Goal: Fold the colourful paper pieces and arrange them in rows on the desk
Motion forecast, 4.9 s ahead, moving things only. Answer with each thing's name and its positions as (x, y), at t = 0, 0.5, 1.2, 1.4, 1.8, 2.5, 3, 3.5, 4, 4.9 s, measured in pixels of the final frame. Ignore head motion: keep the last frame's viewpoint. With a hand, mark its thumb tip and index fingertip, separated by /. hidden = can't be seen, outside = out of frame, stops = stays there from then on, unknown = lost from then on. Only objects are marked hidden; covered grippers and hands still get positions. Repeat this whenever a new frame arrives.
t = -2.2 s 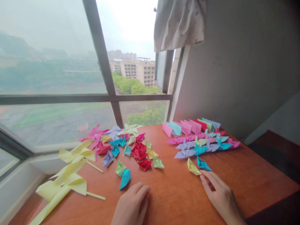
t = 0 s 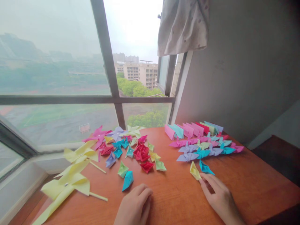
blue paper boat: (127, 181) (127, 181) (127, 181) (127, 181) (127, 181) (127, 181) (127, 181) (127, 181) (129, 180) (140, 184)
left hand: (147, 198)/(153, 200) (148, 197)/(153, 201) (147, 197)/(153, 200) (148, 197)/(154, 199) (148, 196)/(153, 200) (148, 197)/(153, 199) (149, 197)/(153, 199) (149, 197)/(154, 199) (130, 184)/(130, 175) (140, 188)/(140, 182)
right hand: (202, 182)/(199, 177) (203, 181)/(201, 179) (213, 174)/(214, 169) (211, 174)/(211, 171) (212, 176)/(210, 174) (211, 176)/(210, 173) (211, 175)/(210, 173) (211, 175)/(211, 171) (215, 176)/(213, 172) (208, 188)/(205, 179)

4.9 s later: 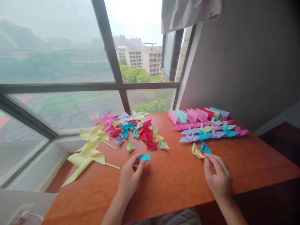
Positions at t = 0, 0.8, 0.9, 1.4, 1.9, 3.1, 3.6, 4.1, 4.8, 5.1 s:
blue paper boat: (145, 158) (157, 174) (158, 172) (158, 172) (174, 162) (217, 146) (216, 147) stops
left hand: (145, 160)/(145, 157) (155, 176)/(157, 175) (156, 178)/(157, 173) (155, 176)/(157, 172) (152, 175)/(156, 172) (155, 177)/(157, 175) (156, 178)/(158, 177) (150, 173)/(153, 172) (128, 154)/(129, 152) (132, 155)/(131, 154)
right hand: (206, 162)/(203, 155) (167, 177)/(161, 175) (168, 174)/(163, 172) (166, 177)/(162, 173) (185, 170)/(182, 168) (222, 151)/(220, 148) (222, 151)/(220, 148) (226, 155)/(225, 150) (186, 168)/(181, 165) (186, 168)/(181, 166)

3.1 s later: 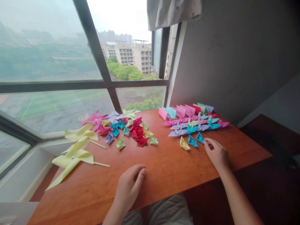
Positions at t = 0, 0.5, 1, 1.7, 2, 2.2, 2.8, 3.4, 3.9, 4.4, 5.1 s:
light green paper boat: (120, 144) (120, 144) (120, 144) (119, 146) (119, 147) (122, 147) (146, 161) (153, 168) (197, 139) (209, 138) (208, 137)
left hand: (144, 171)/(146, 170) (144, 172)/(147, 171) (139, 168)/(142, 167) (117, 152)/(118, 150) (121, 152)/(120, 152) (119, 154)/(121, 152) (138, 166)/(143, 164) (143, 170)/(148, 163) (143, 169)/(147, 169) stops
right hand: (205, 142)/(204, 140) (205, 143)/(204, 140) (208, 145)/(207, 141) (173, 160)/(169, 158) (173, 160)/(169, 159) (173, 160)/(169, 159) (170, 163)/(167, 162) (160, 170)/(157, 169) (201, 147)/(202, 144) (214, 141)/(214, 140) (205, 144)/(205, 140)

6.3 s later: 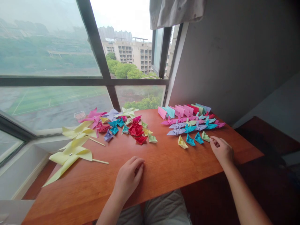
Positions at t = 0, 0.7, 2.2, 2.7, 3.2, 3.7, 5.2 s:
right hand: (211, 140)/(211, 138) (212, 140)/(211, 137) (211, 143)/(211, 139) (207, 138)/(207, 134) (206, 139)/(205, 135) (205, 140)/(203, 136) (200, 142)/(197, 138)

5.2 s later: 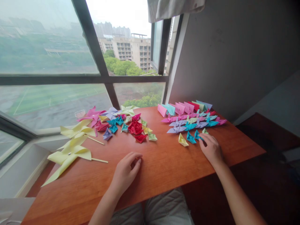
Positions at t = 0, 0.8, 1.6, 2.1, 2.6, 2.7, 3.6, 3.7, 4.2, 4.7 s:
light green paper boat: (152, 137) (152, 137) (152, 139) (195, 124) (213, 132) stops
right hand: (200, 139)/(197, 135) (160, 145)/(158, 141) (158, 144)/(155, 143) (202, 133)/(200, 130) (218, 137)/(217, 135) (218, 137)/(216, 135) (218, 138)/(217, 134) (219, 137)/(218, 134) (186, 144)/(183, 141) (143, 145)/(142, 143)

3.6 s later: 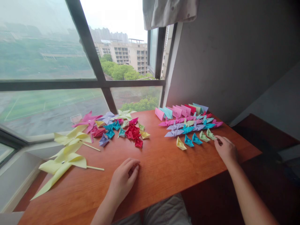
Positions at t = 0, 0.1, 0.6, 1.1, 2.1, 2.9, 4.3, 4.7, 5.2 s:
red paper boat: (139, 143) (139, 143) (139, 143) (138, 145) (219, 129) (217, 133) stops
red paper boat: (133, 134) (133, 134) (133, 134) (133, 134) (133, 134) (133, 134) (133, 134) (134, 135) (140, 142)
left hand: (137, 167)/(141, 166) (137, 167)/(141, 166) (137, 167)/(141, 165) (137, 166)/(141, 165) (137, 165)/(141, 164) (137, 165)/(141, 164) (136, 156)/(138, 152) (132, 133)/(132, 130) (136, 139)/(138, 140)
right hand: (216, 140)/(214, 137) (216, 140)/(215, 136) (184, 148)/(181, 145) (141, 150)/(140, 148) (224, 136)/(223, 134) (222, 137)/(220, 135) (219, 138)/(217, 134) (165, 146)/(161, 144) (161, 150)/(158, 148)

